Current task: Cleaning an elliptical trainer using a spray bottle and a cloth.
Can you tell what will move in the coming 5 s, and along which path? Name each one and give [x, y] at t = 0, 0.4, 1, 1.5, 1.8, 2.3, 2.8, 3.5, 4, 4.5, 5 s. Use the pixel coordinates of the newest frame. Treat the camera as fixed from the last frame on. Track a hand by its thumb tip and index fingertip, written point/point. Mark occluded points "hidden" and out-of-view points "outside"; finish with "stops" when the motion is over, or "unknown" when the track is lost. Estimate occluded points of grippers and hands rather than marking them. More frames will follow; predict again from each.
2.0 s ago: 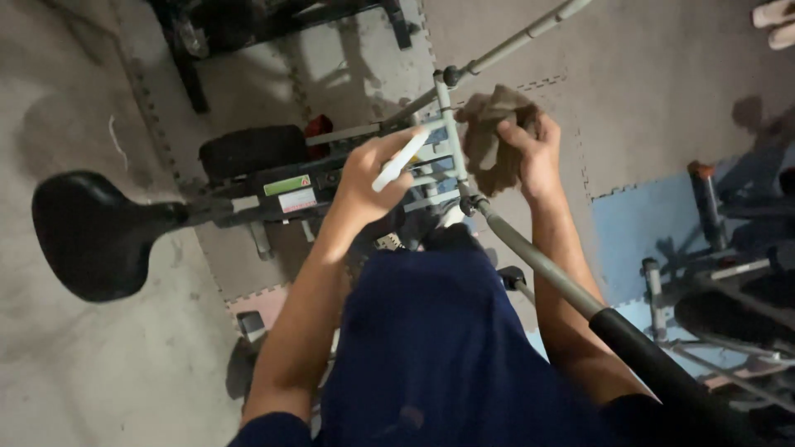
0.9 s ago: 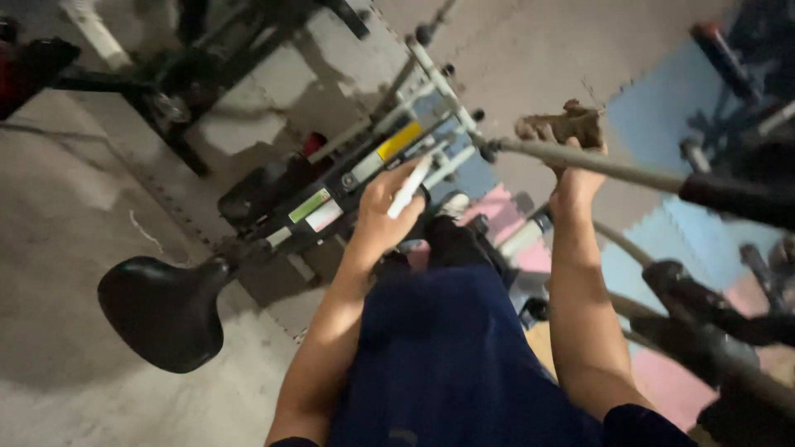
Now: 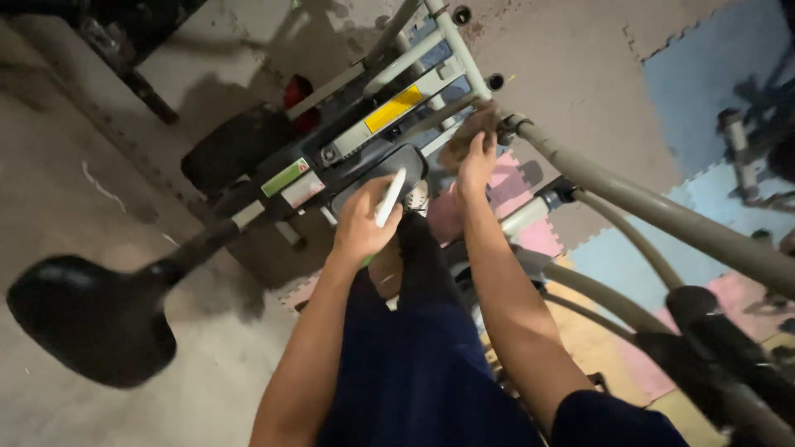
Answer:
green spray bottle with white trigger head: [386, 206] [343, 200] [341, 208] [343, 186] [330, 189] [325, 197] [323, 199] [341, 196] [354, 185] [343, 194] [367, 185]
brown cleaning cloth: [472, 134] [427, 121] [452, 98] [414, 116] [395, 82] [418, 75] [342, 156] [357, 158] [380, 146] [377, 144] [411, 146]
left hand: [399, 206]/[395, 177] [353, 200]/[355, 177] [352, 207]/[357, 184] [353, 185]/[353, 163] [342, 188]/[343, 165] [335, 196]/[334, 173] [336, 196]/[337, 175] [352, 196]/[352, 177] [363, 183]/[364, 166] [349, 195]/[360, 177] [379, 183]/[383, 165]
right hand: [480, 133]/[483, 124] [407, 138]/[422, 119] [439, 108]/[457, 100] [401, 134]/[413, 116] [378, 112]/[382, 88] [406, 99]/[407, 82] [337, 176]/[342, 160] [347, 175]/[351, 157] [373, 152]/[384, 145] [365, 155]/[377, 140] [400, 157]/[408, 145]

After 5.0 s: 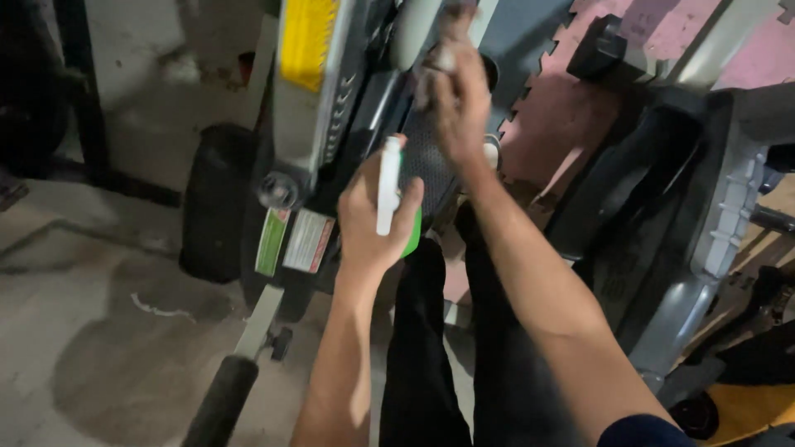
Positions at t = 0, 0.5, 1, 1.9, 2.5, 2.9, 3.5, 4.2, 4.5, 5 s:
green spray bottle with white trigger head: [394, 205] [405, 153] [406, 145] [459, 111] [452, 121] [452, 146] [426, 250] [384, 257] [385, 249] [397, 245]
brown cleaning cloth: [443, 52] [434, 47] hidden hidden [464, 6] [491, 74] [526, 160] [396, 187] [461, 68] [431, 98]
left hand: [414, 185]/[401, 143] [428, 139]/[425, 101] [425, 134]/[424, 92] [469, 89]/[465, 58] [462, 103]/[463, 76] [464, 133]/[463, 105] [432, 239]/[431, 215] [392, 245]/[383, 220] [394, 239]/[387, 209] [404, 234]/[397, 203]
right hand: [433, 87]/[435, 55] outside outside outside [479, 16]/outside outside [520, 166]/[527, 159] [409, 213]/[391, 183] [465, 98]/[457, 66] [442, 110]/[438, 94]

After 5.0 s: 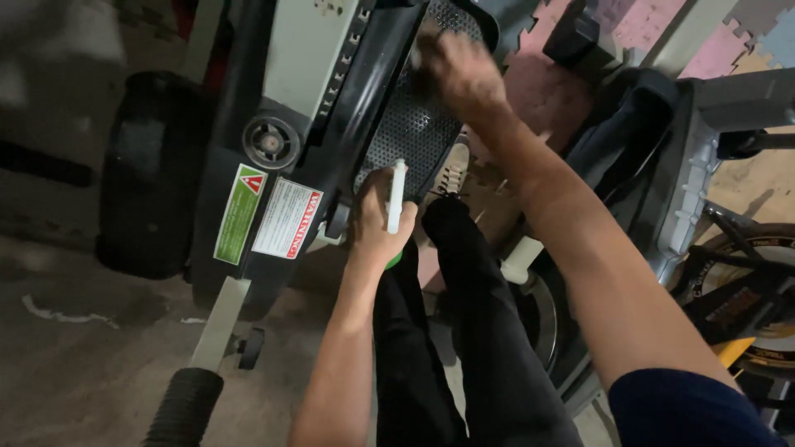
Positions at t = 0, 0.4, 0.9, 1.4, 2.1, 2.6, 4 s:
green spray bottle with white trigger head: [395, 215] [426, 202] [423, 195] [418, 165] [405, 184] stops
brown cleaning cloth: [429, 52] [460, 47] [462, 28] [458, 20] [423, 70] [432, 52] [432, 52]
left hand: [404, 202]/[395, 168] [436, 187]/[427, 159] [439, 164]/[430, 127] [430, 133]/[421, 117] [413, 153]/[403, 125] [413, 155]/[403, 123] [416, 165]/[403, 125]
right hand: [440, 67]/[437, 47] [455, 67]/[474, 42] [484, 51]/[484, 21] [474, 47]/[472, 24] [416, 99]/[411, 59] [433, 69]/[441, 39] [426, 90]/[441, 63]

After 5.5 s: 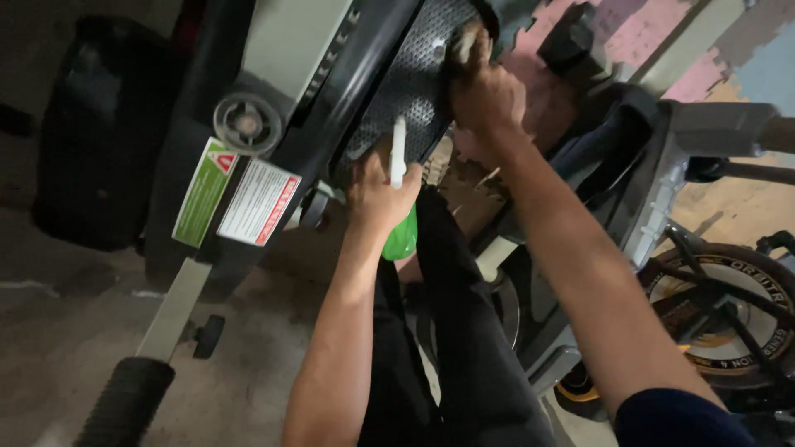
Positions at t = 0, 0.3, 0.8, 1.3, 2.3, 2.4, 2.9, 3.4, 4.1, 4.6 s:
green spray bottle with white trigger head: [399, 190] [405, 189] [409, 193] [413, 193] [383, 202] [381, 204] [372, 213] [358, 242] [350, 252] [357, 259]
brown cleaning cloth: [466, 50] [440, 101] [435, 128] [438, 115] [439, 66] [403, 119] [409, 76] [423, 64] [371, 156] [358, 170]
left hand: [411, 166]/[396, 142] [421, 165]/[402, 133] [423, 167]/[413, 138] [427, 167]/[418, 140] [394, 176]/[389, 144] [393, 178]/[388, 143] [386, 195]/[373, 162] [370, 223]/[359, 187] [357, 226]/[346, 195] [363, 236]/[343, 213]
right hand: [450, 75]/[482, 26] [421, 122]/[458, 74] [436, 149]/[457, 98] [434, 140]/[459, 90] [434, 104]/[442, 71] [403, 152]/[405, 123] [415, 93]/[417, 70] [423, 87]/[419, 52] [373, 186]/[360, 142] [374, 189]/[359, 155]

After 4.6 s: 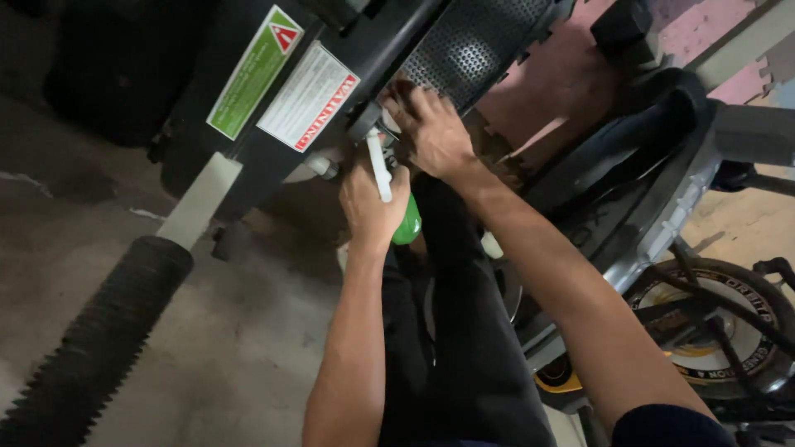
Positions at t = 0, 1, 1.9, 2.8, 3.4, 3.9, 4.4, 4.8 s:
green spray bottle with white trigger head: [391, 191] [384, 206] [375, 197] [389, 191] [387, 183] [371, 193] [358, 193] [350, 187]
brown cleaning cloth: [400, 107] [424, 74] [405, 101] [419, 114] [414, 133] [434, 133] [388, 92] [408, 78]
left hand: [403, 167]/[386, 140] [394, 188]/[377, 168] [388, 181]/[371, 171] [404, 174]/[387, 140] [398, 168]/[381, 135] [381, 171]/[365, 141] [370, 179]/[350, 143] [363, 169]/[342, 133]
right hand: [412, 130]/[404, 90] [409, 96]/[412, 73] [409, 135]/[419, 97] [423, 142]/[425, 118] [424, 153]/[425, 143] [430, 136]/[445, 126] [378, 116]/[385, 92] [403, 102]/[420, 74]

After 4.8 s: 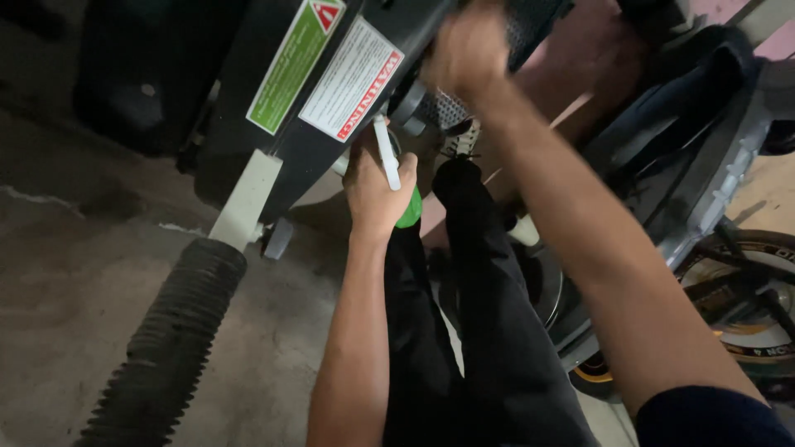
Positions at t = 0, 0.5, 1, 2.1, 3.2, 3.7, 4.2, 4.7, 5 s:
green spray bottle with white trigger head: [396, 176] [422, 167] [480, 173] [577, 46] [550, 61] [504, 103] [511, 91] [495, 117] [487, 118]
brown cleaning cloth: [442, 60] [466, 46] [496, 29] outside outside outside outside outside hidden
left hand: [410, 155]/[385, 120] [438, 146]/[415, 121] [492, 155]/[487, 110] [607, 8]/outside [571, 27]/outside [525, 76]/[495, 22] [530, 66]/[516, 4] [509, 95]/[483, 30] [498, 99]/[477, 37]
right hand: [438, 85]/[454, 54] [449, 47]/[452, 20] [498, 25]/[486, 26] outside outside outside outside [548, 1]/outside outside

